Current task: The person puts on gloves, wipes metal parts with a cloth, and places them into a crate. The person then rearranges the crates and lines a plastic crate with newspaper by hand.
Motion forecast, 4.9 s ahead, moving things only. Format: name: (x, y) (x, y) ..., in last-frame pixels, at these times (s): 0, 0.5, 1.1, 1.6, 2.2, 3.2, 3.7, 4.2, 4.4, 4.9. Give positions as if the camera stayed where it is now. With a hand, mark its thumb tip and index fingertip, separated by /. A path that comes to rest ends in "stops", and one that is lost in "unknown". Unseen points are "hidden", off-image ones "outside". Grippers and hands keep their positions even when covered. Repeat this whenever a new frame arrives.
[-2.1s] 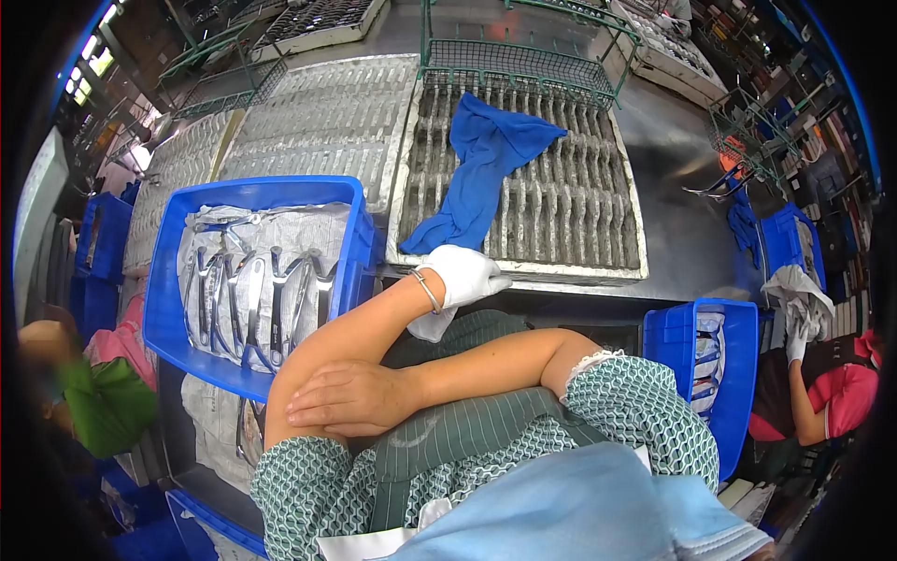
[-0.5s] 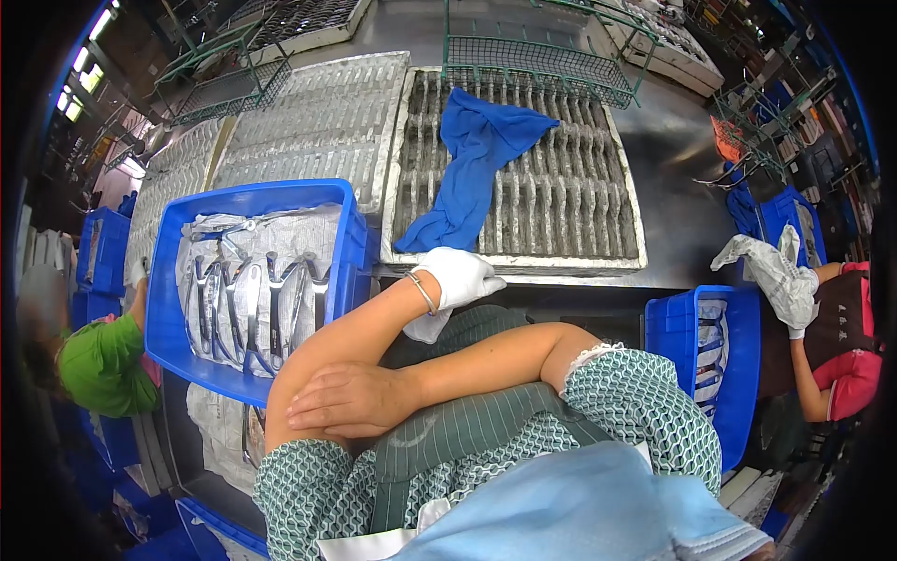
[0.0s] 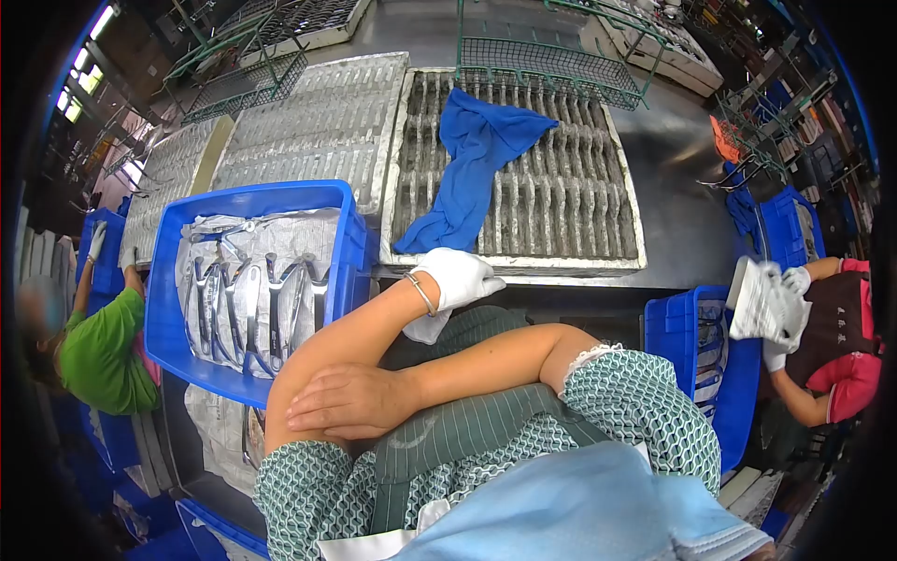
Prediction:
loose grey-white work glove: (428, 325) (427, 324) (428, 324) (430, 324) (435, 319) (458, 229) (452, 238) (442, 219) stops
left hand: (501, 285)/(480, 283) (500, 285)/(482, 282) (500, 284)/(482, 284) (501, 284)/(482, 282) (496, 286)/(479, 283) (400, 155)/(445, 172) (409, 167)/(444, 185) (380, 161)/(417, 169) (382, 158)/(419, 166) (391, 162)/(432, 176)
right hand: (328, 435)/(296, 423) (331, 434)/(298, 424) (331, 433)/(298, 423) (332, 432)/(298, 420) (330, 427)/(287, 421) (512, 302)/(507, 300) (484, 279)/(487, 275) (481, 304)/(478, 295) (508, 280)/(502, 263) (486, 234)/(500, 210)

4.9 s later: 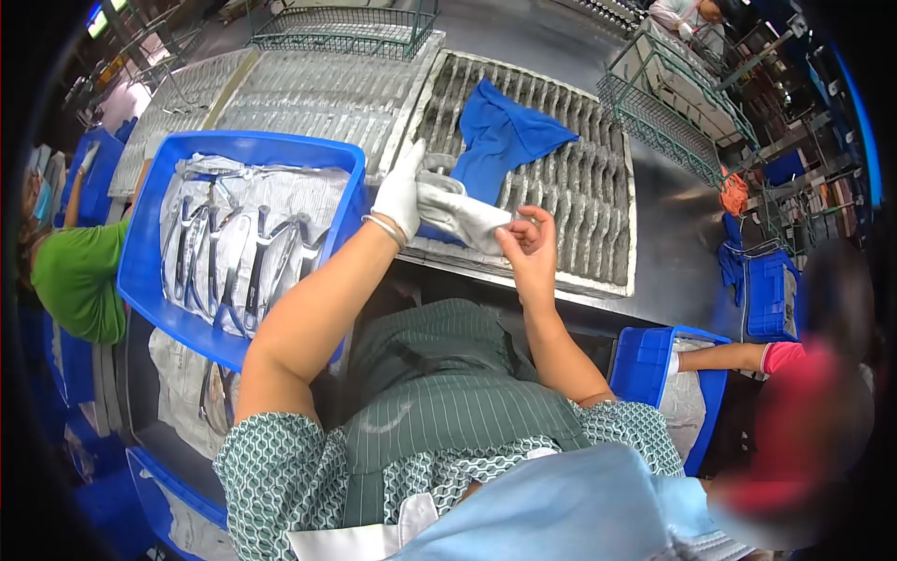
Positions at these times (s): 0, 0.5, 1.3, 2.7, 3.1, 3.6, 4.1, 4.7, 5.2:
loose grey-white work glove: (460, 212) (466, 218) (478, 213) (481, 231) (482, 233) stops
left hand: (417, 140)/(453, 163) (427, 151)/(459, 174) (498, 241)/(475, 239) (487, 221)/(465, 232) (487, 223)/(468, 233) (487, 223)/(465, 233) (487, 226)/(465, 235) stops
right hand: (496, 233)/(515, 212) (492, 236)/(493, 220) (512, 233)/(490, 220) (559, 495)/(543, 480) (671, 545)/(698, 523) (695, 553)/(725, 539) (679, 556)/(699, 535) outside/(729, 501) (761, 470)/(760, 486)

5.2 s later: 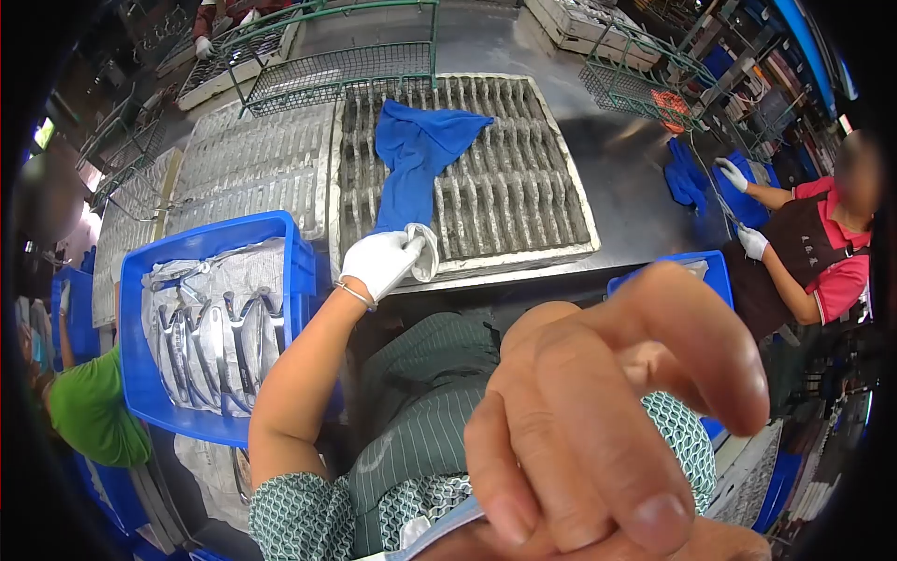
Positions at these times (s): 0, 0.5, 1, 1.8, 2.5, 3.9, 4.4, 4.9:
right hand: (752, 420)/(712, 478) (650, 455)/(551, 466) (710, 465)/(661, 482) (725, 469)/(705, 478) (684, 445)/(650, 453) (656, 472)/(628, 464) (668, 459)/(644, 451) (568, 109)/(519, 82)

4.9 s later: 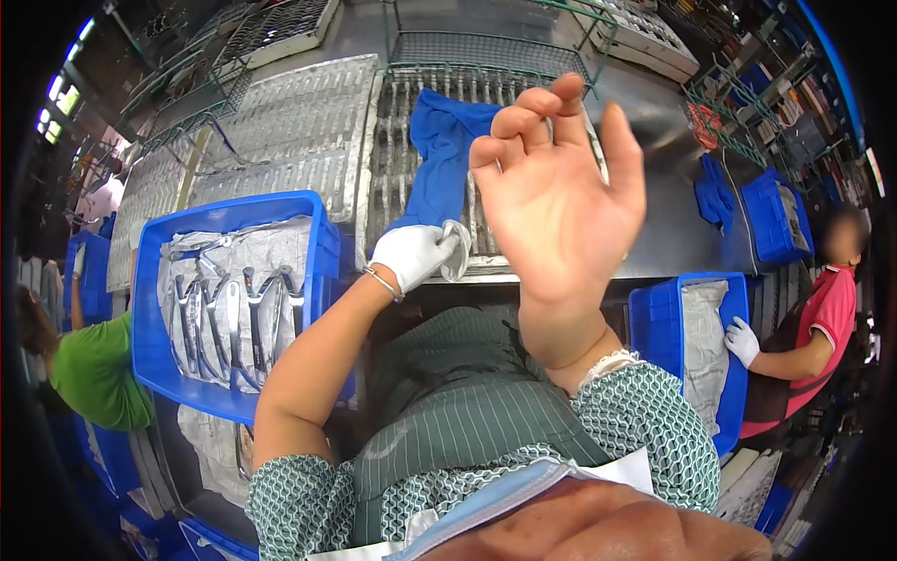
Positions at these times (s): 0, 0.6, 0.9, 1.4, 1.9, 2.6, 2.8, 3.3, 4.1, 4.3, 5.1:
right hand: (622, 117)/(576, 83) (540, 123)/(554, 88) (522, 133)/(541, 89) (600, 377)/(591, 358) (577, 472)/(545, 460) (680, 392)/(581, 545) (673, 392)/(677, 536) (551, 455)/(479, 535) (452, 432)/(433, 432) (489, 435)/(463, 419) (583, 429)/(553, 389)

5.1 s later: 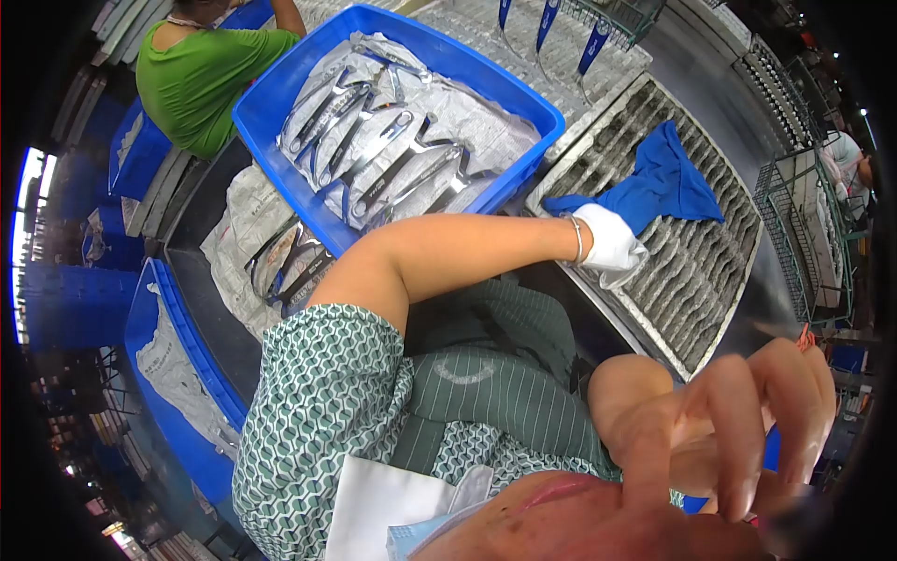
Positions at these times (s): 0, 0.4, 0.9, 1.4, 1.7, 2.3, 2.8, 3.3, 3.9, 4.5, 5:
right hand: (778, 475)/(796, 444) (764, 505)/(793, 467) (750, 530)/(792, 489) (721, 558)/(767, 527) (729, 546)/(774, 525) outside (754, 536)/(785, 511) (744, 530)/(777, 496) (712, 278)/(748, 242) (698, 276)/(742, 237) (710, 268)/(715, 247)

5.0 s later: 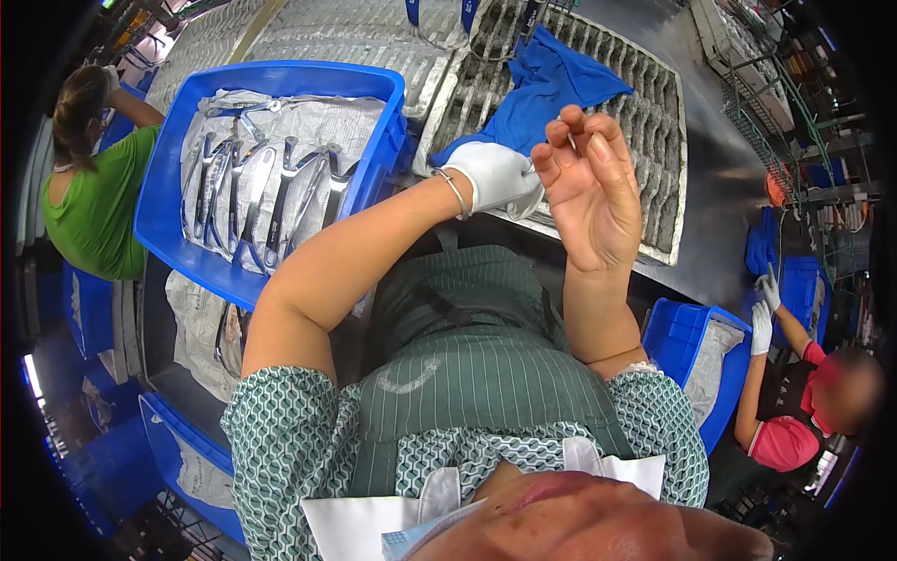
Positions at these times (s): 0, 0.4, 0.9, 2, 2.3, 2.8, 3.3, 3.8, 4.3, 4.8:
loose grey-white work glove: (528, 199) (525, 202) (528, 194) (530, 174) stops
left hand: (532, 178)/(517, 183) (528, 180)/(514, 185) (540, 179)/(510, 187) (535, 162)/(511, 170) (532, 158)/(513, 164) (536, 156)/(518, 166) stops
right hand: (597, 148)/(592, 119) (615, 143)/(586, 121) (750, 460)/(738, 429) (449, 263)/(454, 266) (455, 219)/(445, 231) (453, 233)/(445, 236) (450, 238)/(442, 237) (459, 225)/(456, 241) (453, 234)/(450, 239) (457, 228)/(446, 237)

